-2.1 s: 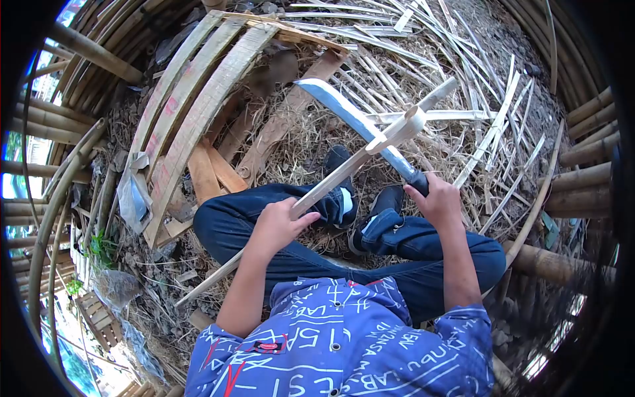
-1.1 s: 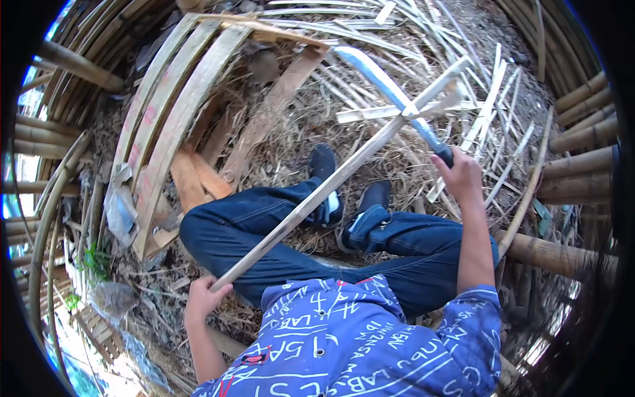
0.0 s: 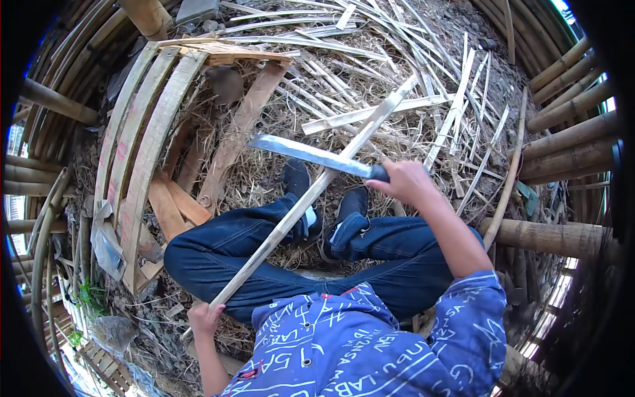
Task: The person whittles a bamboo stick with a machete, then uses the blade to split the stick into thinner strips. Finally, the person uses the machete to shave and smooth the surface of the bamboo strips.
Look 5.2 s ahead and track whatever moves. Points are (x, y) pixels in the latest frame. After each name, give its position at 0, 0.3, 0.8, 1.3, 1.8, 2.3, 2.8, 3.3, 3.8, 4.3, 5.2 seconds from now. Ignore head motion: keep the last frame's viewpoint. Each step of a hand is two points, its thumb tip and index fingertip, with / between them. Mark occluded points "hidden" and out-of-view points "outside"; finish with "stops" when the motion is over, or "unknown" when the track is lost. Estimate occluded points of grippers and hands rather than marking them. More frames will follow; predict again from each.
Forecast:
machete with dark handle: (327, 160) (372, 138) (388, 123) (339, 155) (397, 117) (400, 113) (350, 130) (394, 104) (339, 152) (395, 95) (411, 90)
long pale bamboo stick: (308, 198) (308, 212) (310, 202) (307, 200) (317, 199) (318, 199) (299, 183) (307, 198) (309, 194) (308, 195) (320, 197)
right hand: (370, 181)/(390, 171) (397, 167)/(415, 167) (409, 158)/(427, 159) (371, 188)/(395, 182) (425, 146)/(444, 146) (425, 145)/(441, 152) (390, 167)/(411, 168) (425, 130)/(440, 133) (383, 179)/(403, 167) (416, 137)/(436, 140) (434, 125)/(453, 130)

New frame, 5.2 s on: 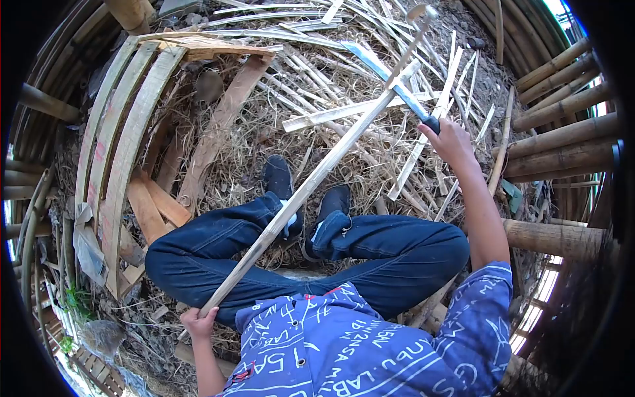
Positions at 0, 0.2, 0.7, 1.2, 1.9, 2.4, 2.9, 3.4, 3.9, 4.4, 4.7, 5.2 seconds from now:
machete with dark handle: (397, 87) (385, 102) (401, 88) (414, 90) (365, 115) (412, 105) (414, 106) (391, 119) (433, 103) (432, 122) (377, 154) (347, 151)
long pale bamboo stick: (301, 196) (294, 195) (307, 192) (307, 192) (314, 196) (311, 207) (312, 205) (311, 209) (314, 207) (301, 135) (328, 138) (323, 128)
left hand: (218, 305)/(201, 316) (218, 305)/(202, 316) (218, 306)/(200, 317) (218, 305)/(201, 315) (218, 305)/(200, 317) (218, 309)/(202, 317) (217, 306)/(202, 312) (217, 308)/(201, 314) (216, 307)/(203, 313) (243, 249)/(235, 253) (297, 267)/(304, 238) (300, 231)/(298, 240)
right hand: (420, 124)/(439, 129) (406, 139)/(415, 158) (425, 123)/(445, 130) (426, 106)/(412, 131) (394, 154)/(412, 161) (430, 142)/(451, 148) (435, 142)/(455, 145) (421, 153)/(439, 157) (443, 144)/(456, 156) (437, 163)/(427, 182) (388, 189)/(373, 207) (348, 221)/(350, 230)

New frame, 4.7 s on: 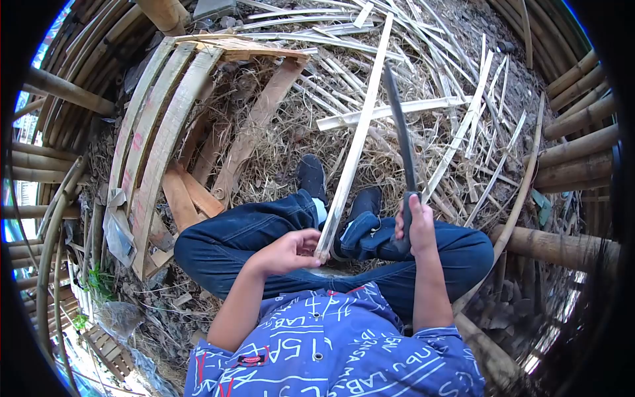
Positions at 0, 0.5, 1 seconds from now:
machete with dark handle: (406, 154) (377, 151) (287, 173)
left hand: (322, 260)/(331, 233) (328, 225)/(326, 234) (324, 251)/(320, 252)
right hand: (415, 189)/(401, 206) (375, 218)/(377, 228) (331, 239)/(347, 227)

